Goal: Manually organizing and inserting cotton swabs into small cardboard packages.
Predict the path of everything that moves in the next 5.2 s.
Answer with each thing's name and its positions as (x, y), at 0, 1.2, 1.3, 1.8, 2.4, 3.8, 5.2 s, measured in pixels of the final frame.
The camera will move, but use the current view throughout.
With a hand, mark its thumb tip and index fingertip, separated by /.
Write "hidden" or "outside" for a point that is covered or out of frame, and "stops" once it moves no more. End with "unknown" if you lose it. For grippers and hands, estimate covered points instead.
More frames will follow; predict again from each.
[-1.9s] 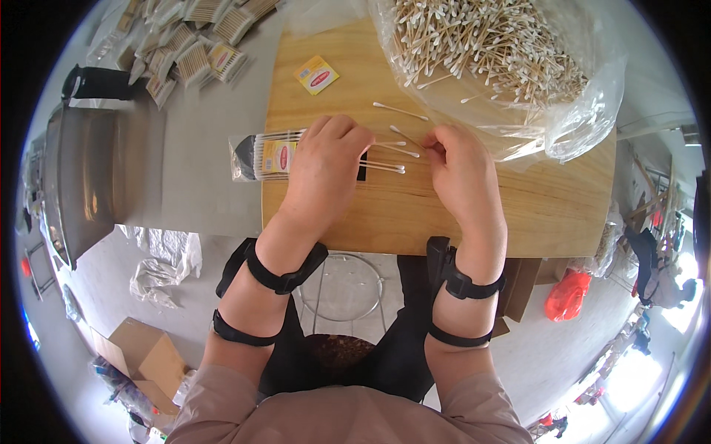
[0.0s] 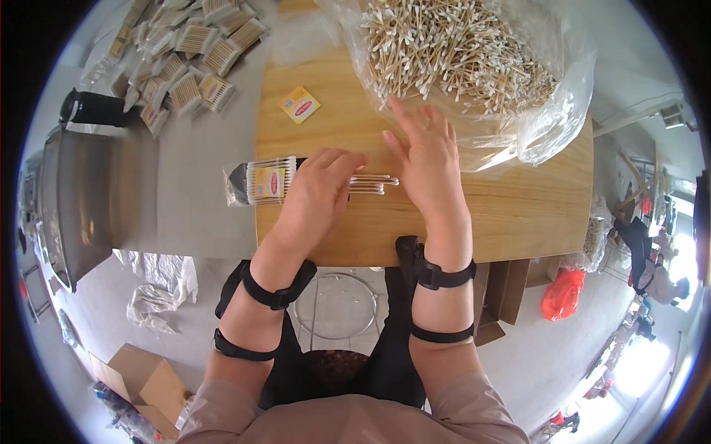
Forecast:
row of cotton swabs: (368, 184) (368, 182) (368, 182) (363, 183) (362, 182) (359, 170) (374, 181)
left hand: (346, 172)/(363, 160) (337, 165)/(355, 136) (337, 166)/(357, 137) (335, 169)/(357, 143) (330, 164)/(351, 133) (342, 156)/(350, 148) (356, 168)/(365, 160)
right hand: (394, 135)/(400, 107) (390, 159)/(389, 146) (392, 158)/(392, 145) (385, 163)/(388, 154) (382, 159)/(385, 154) (544, 271)/(546, 272) (424, 147)/(422, 135)

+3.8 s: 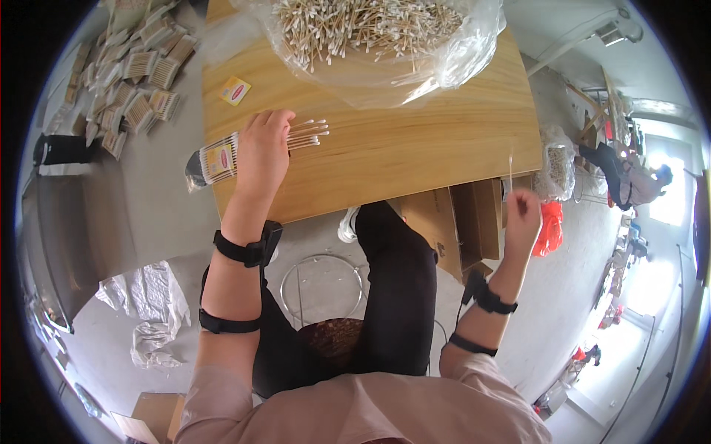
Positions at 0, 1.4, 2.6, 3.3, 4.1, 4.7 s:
row of cotton swabs: (302, 134) (316, 139) (315, 138) (314, 135) (306, 134) (303, 137)
cotton swab: hidden (346, 74) (314, 122) hidden hidden hidden
left hand: (285, 126)/(290, 117) (299, 132)/(305, 123) (296, 129)/(299, 121) (296, 124)/(296, 114) (256, 110)/(280, 91) (249, 119)/(278, 95)
right hand: (508, 194)/(511, 196) (357, 102)/(354, 93) (333, 119)/(339, 112) (345, 116)/(331, 110) (326, 98)/(309, 92) (341, 94)/(315, 87)

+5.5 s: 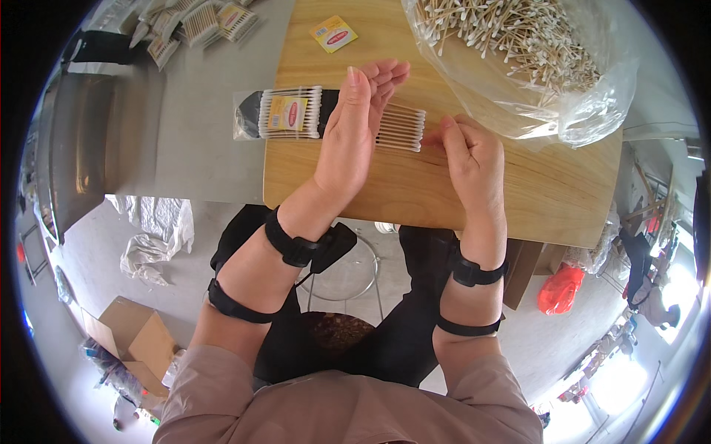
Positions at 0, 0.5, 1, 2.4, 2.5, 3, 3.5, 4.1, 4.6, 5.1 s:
cotton swab: hidden hidden hidden hidden hidden (453, 65) (397, 98) hidden hidden hidden
left hand: (347, 69)/(398, 64) (352, 71)/(401, 65) (354, 70)/(400, 67) (348, 66)/(393, 62) (347, 64)/(389, 61) (338, 64)/(383, 63) (338, 62)/(378, 59) (346, 70)/(387, 67) (344, 74)/(380, 65) (366, 73)/(379, 63)
right hand: (444, 117)/(433, 141) (441, 123)/(433, 141) (444, 117)/(434, 133) (469, 94)/(462, 84) (460, 86)/(454, 67) (464, 90)/(460, 81) (428, 105)/(424, 94) (424, 96)/(421, 83) (439, 93)/(424, 87) (441, 86)/(424, 85)

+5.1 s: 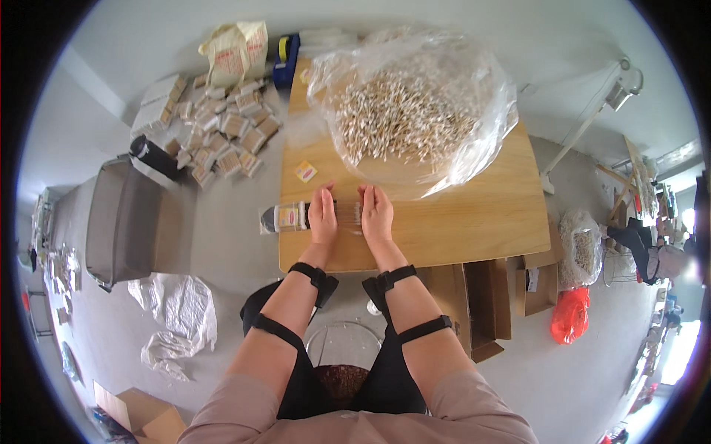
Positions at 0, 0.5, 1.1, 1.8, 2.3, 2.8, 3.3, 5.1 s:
left hand: (325, 191)/(332, 184) (319, 187)/(325, 182) (345, 229)/(330, 196) (348, 249)/(344, 223) (344, 228)/(334, 202) (346, 232)/(335, 203) (357, 225)/(343, 197) (352, 222)/(344, 197)
right hand: (368, 187)/(361, 190) (368, 197)/(365, 198) (370, 195)/(369, 199) (372, 220)/(369, 212) (377, 205)/(377, 198) (378, 232)/(378, 215) (364, 226)/(367, 196) (374, 222)/(365, 219)

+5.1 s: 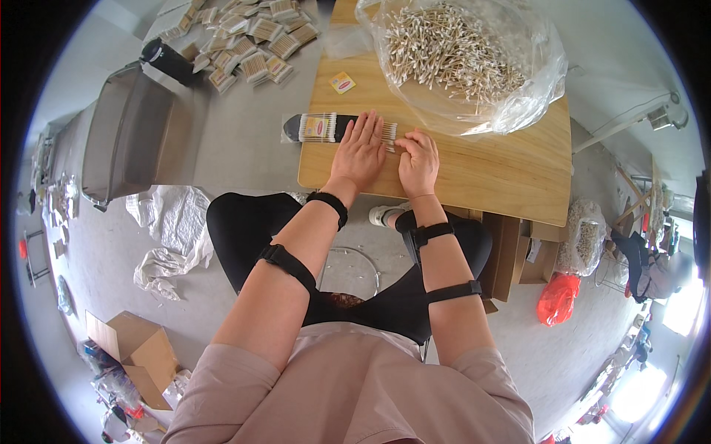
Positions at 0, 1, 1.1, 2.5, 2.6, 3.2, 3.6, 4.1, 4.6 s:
right hand: (407, 149)/(398, 144) (404, 149)/(398, 136) (404, 149)/(398, 136) (416, 107)/(424, 106) (417, 110)/(425, 109) (398, 123)/(392, 121) (392, 145)/(396, 119) (385, 143)/(393, 118) (385, 142)/(395, 118)

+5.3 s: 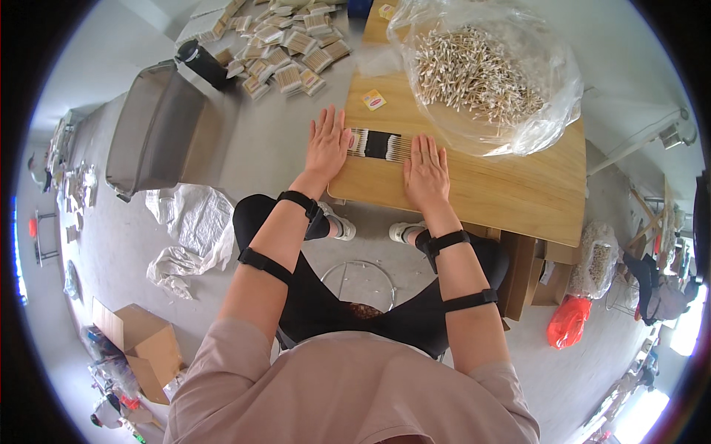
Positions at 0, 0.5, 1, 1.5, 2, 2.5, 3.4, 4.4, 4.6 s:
row of cotton swabs: (401, 149) (379, 146) (370, 144) (375, 145) (362, 144) (358, 143) hidden hidden hidden
small bunch of cotton swabs: hidden hidden hidden hidden hidden hidden hidden (458, 104) (454, 129)
right hand: (406, 161)/(416, 137) (388, 156)/(395, 132) (375, 151)/(384, 129) (391, 132)/(393, 119) (377, 130)/(376, 120) (376, 128)/(377, 117) (457, 141)/(464, 134) (455, 111)/(464, 94) (451, 133)/(457, 119)

